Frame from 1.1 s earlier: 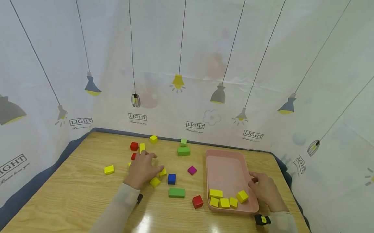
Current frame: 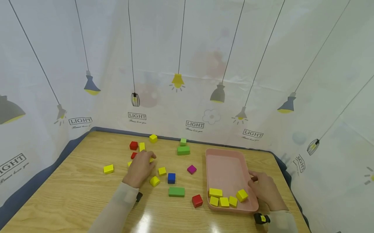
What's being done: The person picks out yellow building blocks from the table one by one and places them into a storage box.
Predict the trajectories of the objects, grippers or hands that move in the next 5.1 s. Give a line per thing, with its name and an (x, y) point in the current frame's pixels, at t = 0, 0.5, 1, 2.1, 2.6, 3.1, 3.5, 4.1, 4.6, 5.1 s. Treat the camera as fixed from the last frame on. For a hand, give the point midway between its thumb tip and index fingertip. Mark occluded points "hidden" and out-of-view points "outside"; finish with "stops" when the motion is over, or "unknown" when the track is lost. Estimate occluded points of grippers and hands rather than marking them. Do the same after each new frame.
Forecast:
yellow block: (151, 160) (155, 158) (161, 157) (188, 165) (204, 172) (223, 182) (230, 188) (228, 190) stops
left hand: (157, 159) (161, 156) (169, 156) (192, 164) (207, 171) (224, 179) (231, 185) (230, 186) (218, 179) (196, 168)

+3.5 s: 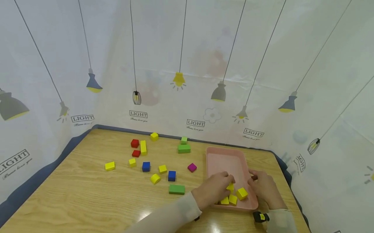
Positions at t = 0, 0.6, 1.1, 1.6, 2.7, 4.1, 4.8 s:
left hand: (230, 184) (230, 184) (218, 177) (197, 166) (169, 168) (168, 166) (170, 164)

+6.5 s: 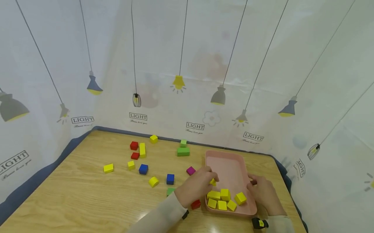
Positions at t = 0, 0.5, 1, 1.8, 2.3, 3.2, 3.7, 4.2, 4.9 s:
yellow block: (154, 182) (154, 182) (154, 182) (154, 182) (154, 181) (155, 179) (155, 179) (156, 176) (163, 170)
left hand: (215, 182) (217, 182) (216, 183) (203, 177) (181, 170) (163, 176) (161, 179) (161, 176) (169, 170)

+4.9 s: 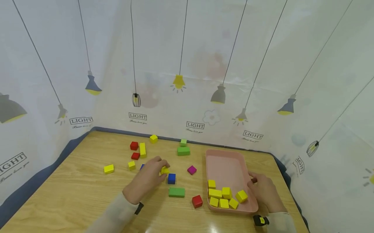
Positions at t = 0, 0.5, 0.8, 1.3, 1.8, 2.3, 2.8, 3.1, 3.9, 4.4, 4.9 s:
yellow block: (165, 170) (185, 173) (199, 174) (213, 173) (217, 173) (217, 172) (214, 171) stops
left hand: (170, 170) (189, 173) (202, 173) (215, 173) (217, 172) (217, 170) (215, 169) (212, 167) (179, 157) (156, 157) (132, 161)

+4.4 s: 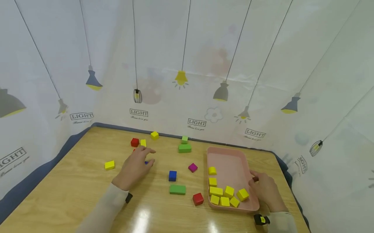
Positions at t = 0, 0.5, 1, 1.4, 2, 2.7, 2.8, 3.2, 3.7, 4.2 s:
yellow block: (109, 165) (110, 166) (110, 166) (110, 167) (115, 162) (133, 159) (136, 160) (149, 161) (172, 165) (197, 169)
left hand: (157, 155) (133, 158) (118, 163) (117, 165) (123, 161) (141, 159) (144, 159) (155, 160) (178, 164) (201, 168)

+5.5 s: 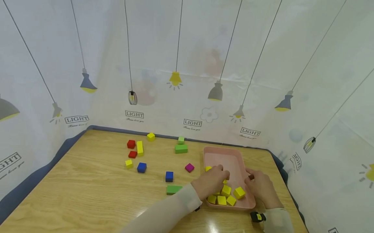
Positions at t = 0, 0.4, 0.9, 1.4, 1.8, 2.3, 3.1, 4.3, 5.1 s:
left hand: (225, 180) (224, 179) (218, 172) (202, 164) (182, 161) (161, 158) (142, 157) (136, 162) (140, 158)

